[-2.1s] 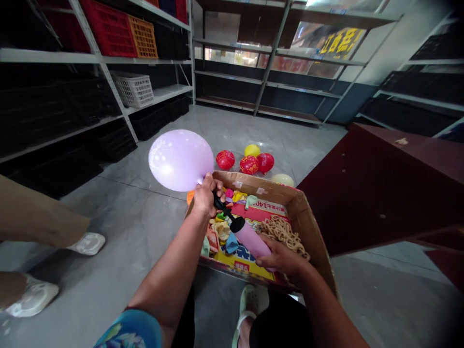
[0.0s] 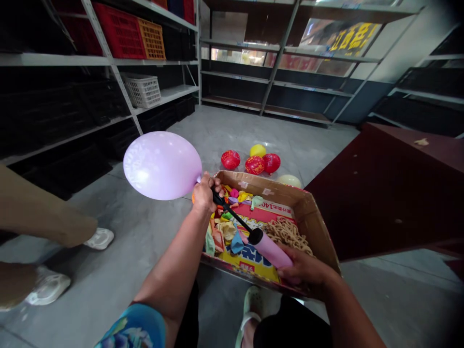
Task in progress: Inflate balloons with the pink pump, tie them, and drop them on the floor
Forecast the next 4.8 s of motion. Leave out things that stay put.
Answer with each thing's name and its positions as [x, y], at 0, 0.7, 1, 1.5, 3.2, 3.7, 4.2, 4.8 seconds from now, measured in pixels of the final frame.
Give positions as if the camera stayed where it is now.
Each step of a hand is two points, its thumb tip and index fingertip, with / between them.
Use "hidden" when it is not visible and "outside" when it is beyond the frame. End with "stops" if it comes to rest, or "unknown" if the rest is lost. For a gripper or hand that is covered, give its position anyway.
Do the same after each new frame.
lilac balloon: [162, 165] [181, 160] [177, 166] [198, 160] [283, 176] [313, 187] [304, 180] [233, 157]
pink hand pump: [270, 250] [261, 243] [259, 242] [255, 233] [264, 266] stops
left hand: [208, 171]/[209, 185] [215, 172]/[215, 188] [219, 175]/[219, 190] [237, 183]/[240, 200] [256, 230]/[261, 227] [264, 227]/[258, 231] [267, 214]/[259, 221] [242, 190]/[241, 196]
right hand: [280, 274]/[265, 250] [269, 267]/[256, 243] [266, 264]/[254, 242] [249, 236]/[246, 215] unknown

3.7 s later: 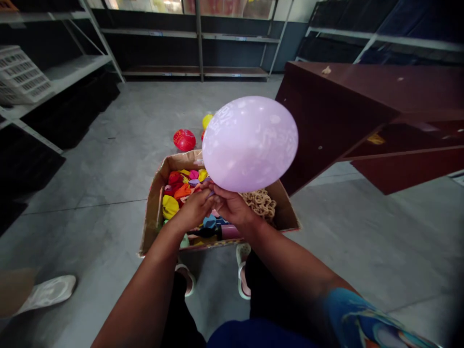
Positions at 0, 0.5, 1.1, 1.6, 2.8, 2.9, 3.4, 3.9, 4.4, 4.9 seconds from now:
lilac balloon: [250, 143] [240, 139] [156, 139] [188, 154] [192, 153] [192, 154] [207, 169] [216, 156] [199, 143] [240, 151]
short piece of beige string: hidden hidden [254, 185] [239, 171] [207, 186] [202, 189] [203, 182] [193, 192] [201, 186] [202, 185]
left hand: [219, 200]/[215, 206] [217, 187]/[213, 196] [185, 173]/[186, 180] [186, 173]/[189, 179] [202, 180]/[201, 186] [197, 179]/[199, 186] [209, 192]/[204, 199] [198, 184]/[193, 189] [207, 185]/[205, 189] [207, 189]/[204, 190]
right hand: [212, 188]/[205, 187] [212, 188]/[204, 186] [253, 189]/[255, 189] [240, 167]/[241, 172] [208, 190]/[206, 194] [210, 192]/[212, 198] [203, 169]/[203, 172] [198, 188]/[198, 207] [202, 194]/[203, 189] [206, 191]/[206, 189]

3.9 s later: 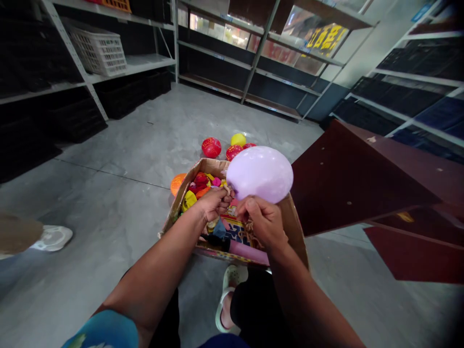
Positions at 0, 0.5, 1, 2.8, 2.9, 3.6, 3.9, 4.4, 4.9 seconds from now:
lilac balloon: [260, 175] [247, 159] [282, 178] [230, 174] [239, 173] [242, 162] [238, 164] [235, 163] [232, 160]
left hand: [233, 192]/[228, 195] [239, 196]/[238, 198] [240, 199]/[238, 199] [233, 191]/[234, 201] [232, 190]/[233, 199] [234, 192]/[234, 198] [237, 192]/[238, 200] stops
right hand: [247, 197]/[239, 212] [233, 202]/[232, 198] [237, 200]/[236, 199] [239, 194]/[237, 196] [241, 194]/[238, 195] [236, 194]/[239, 197] [240, 194]/[242, 198] [239, 194]/[239, 193] [237, 197]/[237, 196]

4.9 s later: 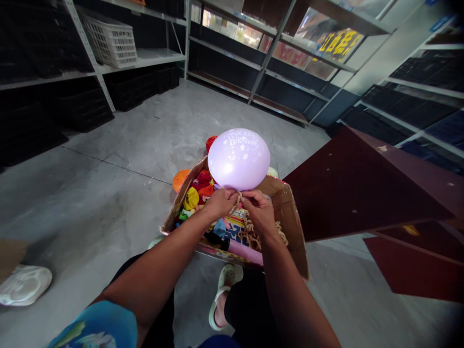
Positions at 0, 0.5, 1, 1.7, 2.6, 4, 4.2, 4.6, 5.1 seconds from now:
lilac balloon: [239, 159] [236, 166] [232, 164] [228, 167] [275, 154] [264, 169] stops
pink hand pump: [244, 251] [244, 251] [244, 251] [244, 251] [244, 251] [244, 251] [244, 251] [247, 239] [251, 224]
peach balloon: hidden hidden hidden hidden hidden [232, 193] [224, 203] [206, 180] [201, 177]
short piece of beige string: [239, 198] [244, 199] [247, 205] [250, 203] [268, 171] hidden hidden hidden hidden
left hand: [238, 194]/[240, 201] [242, 195]/[240, 205] [246, 204]/[244, 213] [242, 205]/[241, 211] [210, 174]/[212, 177] [218, 177]/[234, 202] [224, 183]/[230, 189] [216, 183]/[215, 175] [209, 171]/[210, 166]
right hand: [242, 197]/[241, 196] [249, 193]/[248, 196] [252, 192]/[252, 195] [247, 194]/[246, 197] [270, 169]/[269, 174] [232, 190]/[230, 188] [231, 202]/[223, 200] [243, 247]/[248, 238] [247, 239]/[246, 214]

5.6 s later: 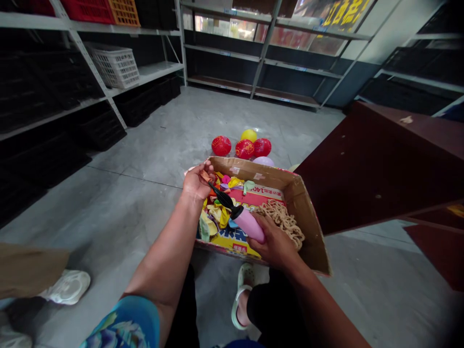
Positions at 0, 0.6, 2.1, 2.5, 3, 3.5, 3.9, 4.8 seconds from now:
pink hand pump: [248, 223] [247, 220] [246, 217] [236, 218] [242, 221] [230, 216] [239, 220] [232, 217]
peach balloon: [199, 174] [199, 176] [209, 174] [199, 180] [157, 164] [180, 162] [166, 157] [181, 157]
left hand: [206, 166]/[206, 162] [217, 176]/[211, 169] [222, 174]/[222, 171] [214, 163]/[214, 177] [197, 170]/[196, 160] [216, 176]/[213, 175] [204, 172]/[200, 169] [218, 178]/[215, 176]
right hand: [251, 237]/[250, 213] [248, 235]/[249, 211] [245, 231]/[251, 218] [238, 238]/[241, 217] [254, 237]/[256, 227] [240, 233]/[243, 224] [252, 237]/[253, 228] [243, 234]/[244, 225]

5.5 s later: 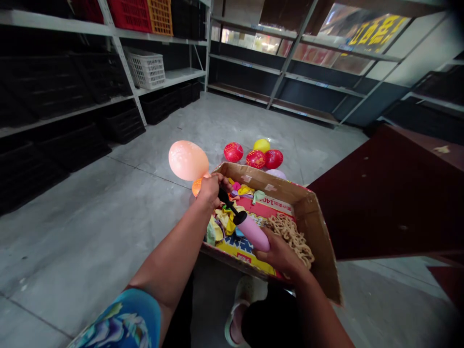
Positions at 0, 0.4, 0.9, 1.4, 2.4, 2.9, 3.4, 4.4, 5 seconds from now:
peach balloon: [188, 160] [191, 164] [179, 161] [190, 158] [186, 155] [187, 157] [177, 154] [181, 154] [192, 164]
left hand: [223, 181]/[220, 179] [227, 183]/[222, 181] [217, 177]/[212, 176] [226, 182]/[220, 182] [224, 181]/[218, 179] [225, 181]/[219, 180] [221, 179]/[214, 177] [224, 181]/[217, 179] [232, 185]/[228, 184]

